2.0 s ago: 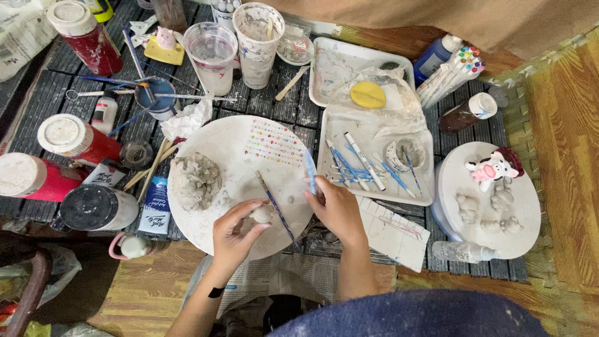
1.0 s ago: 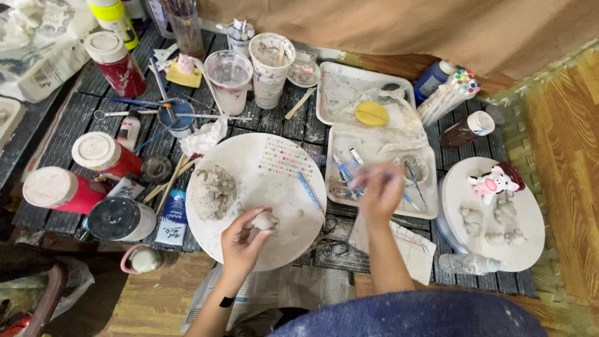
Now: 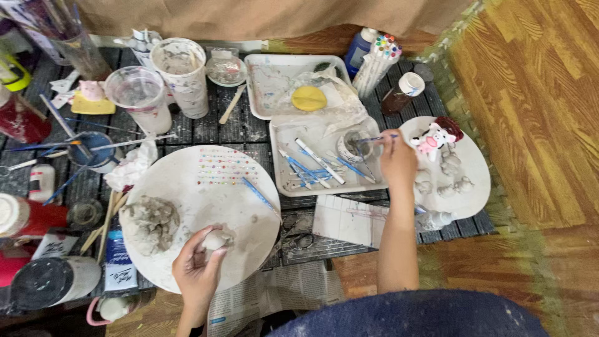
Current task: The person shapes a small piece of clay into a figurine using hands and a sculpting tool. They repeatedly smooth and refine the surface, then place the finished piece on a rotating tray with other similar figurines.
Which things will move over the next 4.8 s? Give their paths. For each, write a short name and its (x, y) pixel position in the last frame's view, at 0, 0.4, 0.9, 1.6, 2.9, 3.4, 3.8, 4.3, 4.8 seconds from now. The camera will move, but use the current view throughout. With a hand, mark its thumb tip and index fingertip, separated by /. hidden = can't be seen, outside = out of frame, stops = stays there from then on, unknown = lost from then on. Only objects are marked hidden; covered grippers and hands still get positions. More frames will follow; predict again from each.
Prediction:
dark blue paintbrush: (374, 139) (150, 68) (343, 73) (387, 140) (274, 206) (279, 218) (280, 220) (277, 226) (290, 187)
right hand: (386, 132)/(384, 134) (153, 72)/(158, 64) (377, 66)/(372, 68) (401, 134)/(399, 135) (302, 189)/(296, 191) (311, 209)/(304, 209) (313, 212)/(306, 212) (309, 220)/(304, 218) (313, 179)/(308, 179)

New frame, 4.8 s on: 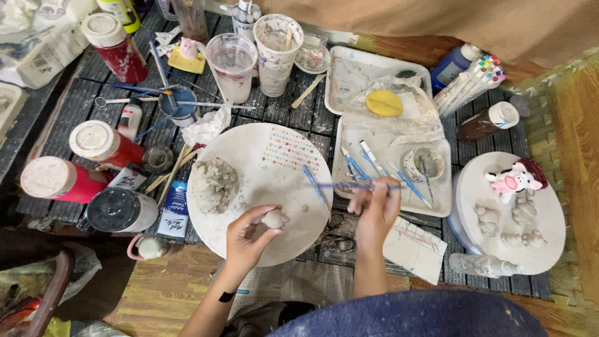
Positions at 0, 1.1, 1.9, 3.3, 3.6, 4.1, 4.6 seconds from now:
dark blue paintbrush: (356, 185) (385, 139) (451, 195) (256, 172) stops
tiny gray clay ball: (305, 208) (305, 208) (305, 208) hidden (293, 209) stops
right hand: (381, 184)/(375, 183) (397, 154)/(403, 147) (449, 201)/(453, 196) (305, 214)/(307, 205) (300, 215)/(297, 203) (296, 218)/(293, 209) (298, 220)/(294, 207)

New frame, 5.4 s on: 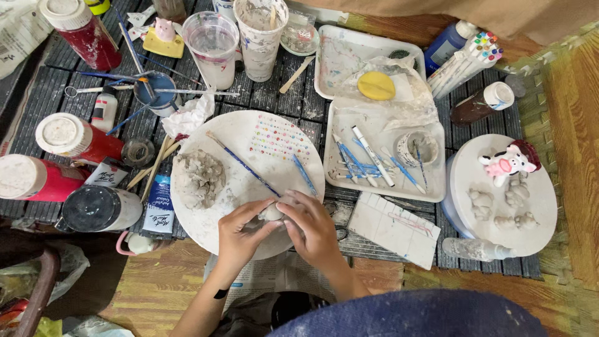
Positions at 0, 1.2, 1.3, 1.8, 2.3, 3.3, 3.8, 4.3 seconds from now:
small gray clay figurine: (272, 213) (274, 215) (272, 214) (268, 212) (270, 213) (267, 222) (258, 225) (265, 223)
blue sculpting tool with thick white tips: (349, 154) (349, 154) (349, 154) (349, 154) (349, 154) (349, 154) (383, 171) (274, 236)
left hand: (279, 224)/(272, 201) (280, 226)/(274, 202) (281, 226)/(273, 201) (276, 225)/(269, 200) (277, 224)/(270, 200) (274, 234)/(270, 208) (269, 236)/(263, 213) (277, 256)/(266, 224)
right hand: (286, 219)/(281, 203) (292, 214)/(283, 206) (296, 212)/(285, 202) (286, 229)/(287, 196) (286, 227)/(281, 203) (375, 185)/(378, 177) (365, 176)/(368, 170) (274, 231)/(270, 224)

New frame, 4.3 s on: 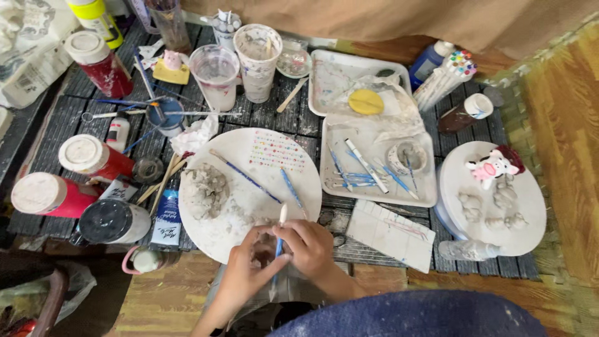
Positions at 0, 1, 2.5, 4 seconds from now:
small gray clay figurine: (272, 229) (284, 225) (284, 225) (273, 232)
blue sculpting tool with thick white tips: (280, 242) (386, 256) (270, 231) (241, 232)
small clear spray bottle: (468, 250) (499, 264) (384, 244) (359, 215)
left hand: (283, 259)/(273, 229) (385, 268)/(386, 254) (299, 245)/(270, 223) (277, 243)/(253, 238)
right hand: (280, 235)/(277, 228) (483, 259)/(520, 266) (364, 247)/(384, 221) (347, 218)/(377, 195)

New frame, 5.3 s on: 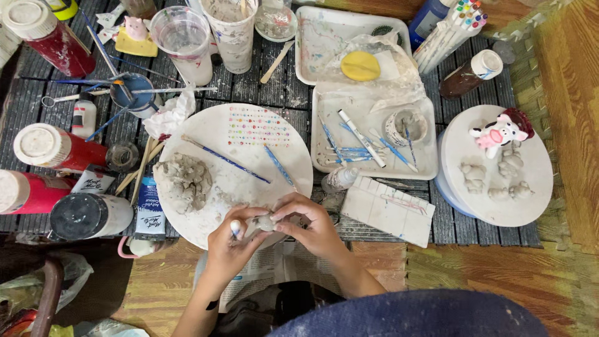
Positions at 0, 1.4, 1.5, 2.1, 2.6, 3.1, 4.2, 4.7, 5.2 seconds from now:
small gray clay figurine: (267, 222) (265, 215) (266, 217) (257, 210) stops
blue sculpting tool with thick white tips: (235, 232) (238, 224) (243, 224) (313, 214) (322, 197) (324, 189) (325, 203) (340, 199) (326, 209)
left hand: (269, 232)/(241, 235) (267, 228)/(257, 209) (268, 224)/(254, 208) (255, 216)/(250, 197) (254, 214)/(254, 192) (261, 219)/(260, 196) (266, 222)/(262, 197) (262, 220)/(260, 197) (260, 220)/(257, 196)
right hand: (278, 228)/(275, 218) (273, 223)/(276, 205) (261, 227)/(264, 208) (321, 194)/(313, 184) (300, 202)/(298, 197) (299, 196)/(297, 194) (294, 206)/(296, 202) (325, 198)/(315, 192) (304, 206)/(306, 202)

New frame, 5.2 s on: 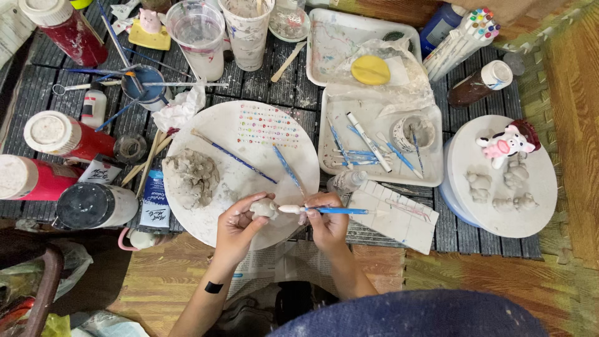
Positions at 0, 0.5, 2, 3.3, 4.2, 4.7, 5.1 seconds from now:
small gray clay figurine: (264, 208) (264, 211) (236, 218) (236, 218) (236, 218) (236, 218) (241, 216)
blue sculpting tool with thick white tips: (333, 211) (332, 209) (258, 195) stops
left hand: (266, 219)/(264, 195) (268, 222)/(266, 198) (205, 184)/(168, 158) (198, 171)/(171, 150) (197, 178)/(162, 151) (242, 224)/(226, 198) (247, 229)/(232, 206)
right hand: (310, 207)/(313, 203) (306, 205)/(305, 203) (206, 158)/(206, 148) (294, 180)/(294, 175) (303, 174)/(301, 167) (303, 178)/(300, 176) (296, 183)/(296, 173)

